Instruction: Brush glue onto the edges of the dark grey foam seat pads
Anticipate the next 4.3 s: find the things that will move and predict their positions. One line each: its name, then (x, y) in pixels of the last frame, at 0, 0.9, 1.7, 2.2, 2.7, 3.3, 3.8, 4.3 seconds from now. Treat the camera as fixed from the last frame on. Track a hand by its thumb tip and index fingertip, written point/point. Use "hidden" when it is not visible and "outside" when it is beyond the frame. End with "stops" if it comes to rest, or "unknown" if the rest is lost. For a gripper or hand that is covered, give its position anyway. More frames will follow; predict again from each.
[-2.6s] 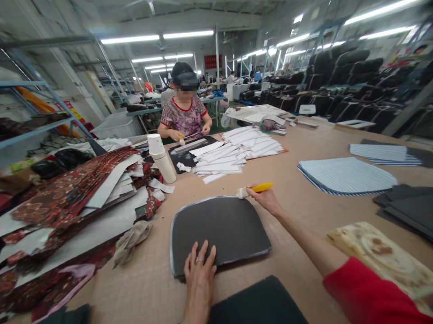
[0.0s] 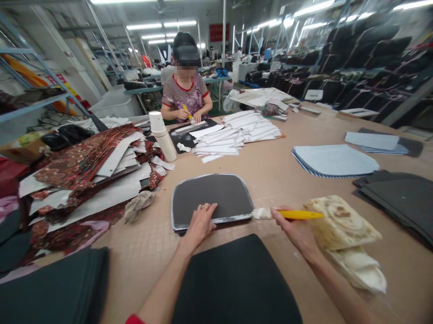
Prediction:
yellow-handled glue brush: (288, 214) (367, 274) (314, 271) outside hidden outside outside outside
dark grey foam seat pad: (212, 199) (214, 199) (183, 176) outside (269, 299) outside (294, 313) outside
left hand: (214, 224)/(219, 206) (209, 221)/(221, 212) (139, 203)/(143, 201) unknown
right hand: (274, 209)/(274, 214) (338, 266)/(326, 251) (292, 269)/(284, 255) outside/(395, 318) unknown

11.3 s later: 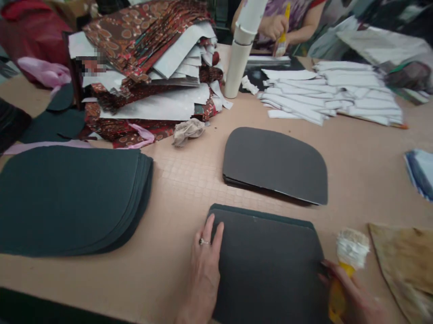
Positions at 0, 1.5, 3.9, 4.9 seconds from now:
yellow-handled glue brush: (345, 274) (315, 256) (295, 318) outside
dark grey foam seat pad: (267, 272) outside outside hidden
dark green fabric panel: (68, 198) (68, 198) (173, 262) (256, 227)
left hand: (201, 252)/(220, 227) (262, 296)/(258, 263) (119, 282)/(117, 247) (252, 225)/(259, 206)
right hand: (322, 278)/(320, 267) (308, 258)/(298, 247) outside/(261, 280) outside/(392, 225)

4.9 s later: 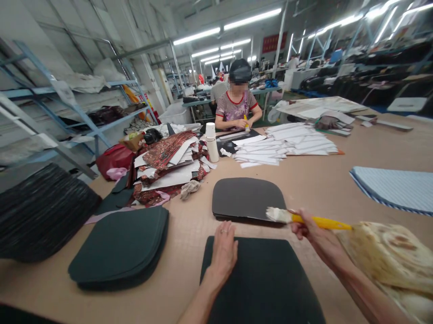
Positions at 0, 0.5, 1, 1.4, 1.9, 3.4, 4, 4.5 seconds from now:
yellow-handled glue brush: (308, 220) (221, 196) (216, 187) (232, 167) (252, 167) (317, 235) (246, 211) (355, 236)
right hand: (299, 214)/(289, 218) (212, 200)/(213, 200) (210, 186)/(214, 189) (225, 167)/(229, 171) (246, 166)/(251, 171) (298, 224)/(298, 227) (240, 208)/(241, 211) (330, 223)/(330, 228)

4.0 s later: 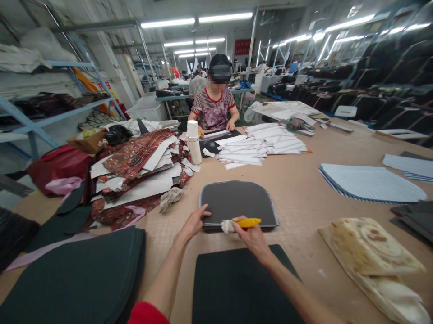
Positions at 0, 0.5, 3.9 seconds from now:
yellow-handled glue brush: (241, 224) (353, 243) (318, 291)
dark grey foam seat pad: (237, 202) (237, 202) (249, 283)
left hand: (199, 224)/(208, 206) (235, 225)/(239, 207) unknown
right hand: (235, 222)/(235, 224) (329, 230)/(326, 234) (309, 292)/(298, 269)

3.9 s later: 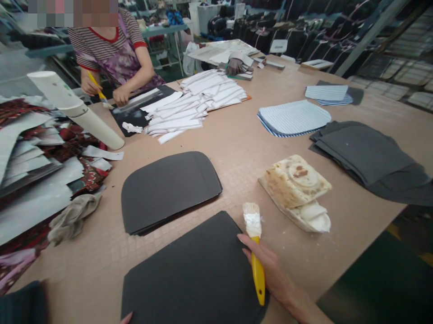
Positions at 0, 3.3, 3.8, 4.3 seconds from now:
dark grey foam seat pad: (193, 279) (170, 323) outside (201, 303)

